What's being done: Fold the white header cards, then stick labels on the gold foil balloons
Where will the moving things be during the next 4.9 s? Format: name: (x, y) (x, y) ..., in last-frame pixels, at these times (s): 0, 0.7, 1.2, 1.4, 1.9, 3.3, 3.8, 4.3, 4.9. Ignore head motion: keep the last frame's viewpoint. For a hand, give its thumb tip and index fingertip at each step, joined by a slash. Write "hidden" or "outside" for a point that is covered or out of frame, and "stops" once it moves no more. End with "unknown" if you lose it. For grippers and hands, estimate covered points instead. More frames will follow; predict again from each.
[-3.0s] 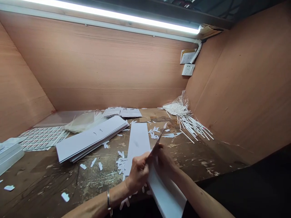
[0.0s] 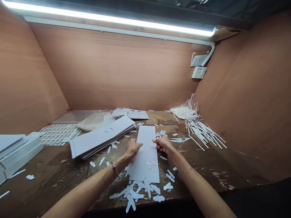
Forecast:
white header card: (146, 151) (149, 139) (137, 176) (139, 178) (144, 183) (151, 152) (155, 157) stops
left hand: (142, 145)/(138, 146) (144, 139)/(147, 137) unknown
right hand: (153, 141)/(157, 142) (156, 141)/(155, 135) (157, 159)/(149, 152) (158, 163)/(149, 157) (154, 152)/(155, 157) (162, 143)/(157, 144) (155, 150)/(153, 147) (153, 150)/(154, 149) (153, 150)/(153, 150)

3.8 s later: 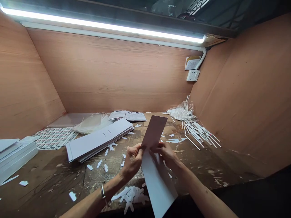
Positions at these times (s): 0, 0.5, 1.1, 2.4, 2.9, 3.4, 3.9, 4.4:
white header card: (152, 156) (155, 158) (153, 158) (99, 138) (104, 136) stops
white paper scraps: (131, 195) (131, 195) (131, 195) (131, 195) (131, 195) (131, 195) (127, 156) (132, 156)
left hand: (147, 147)/(150, 150) (149, 151)/(153, 153) (148, 146)/(151, 150) (62, 140)/(58, 142) unknown
right hand: (152, 150)/(151, 148) (151, 150)/(151, 150) (151, 150)/(150, 150) (128, 117)/(130, 118) (137, 127)/(136, 124) (134, 123)/(129, 124) (134, 139)/(131, 136) (153, 135)/(148, 130)

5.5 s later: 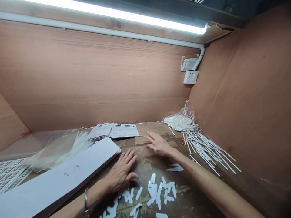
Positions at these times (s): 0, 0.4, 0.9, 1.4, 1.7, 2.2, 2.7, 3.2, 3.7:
white paper scraps: (152, 195) (152, 195) (152, 195) outside outside outside hidden hidden hidden
left hand: (138, 178)/(139, 158) (140, 167)/(140, 152) (141, 166)/(140, 152) (148, 202)/(152, 176) outside outside unknown
right hand: (147, 148)/(146, 138) (138, 127)/(139, 124) (143, 145)/(142, 141) (162, 185)/(158, 168) outside outside unknown

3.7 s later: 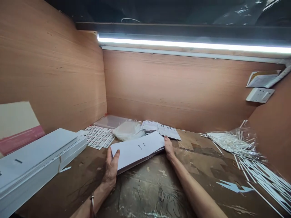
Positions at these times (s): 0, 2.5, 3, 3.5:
left hand: (117, 149)/(113, 145) outside outside outside

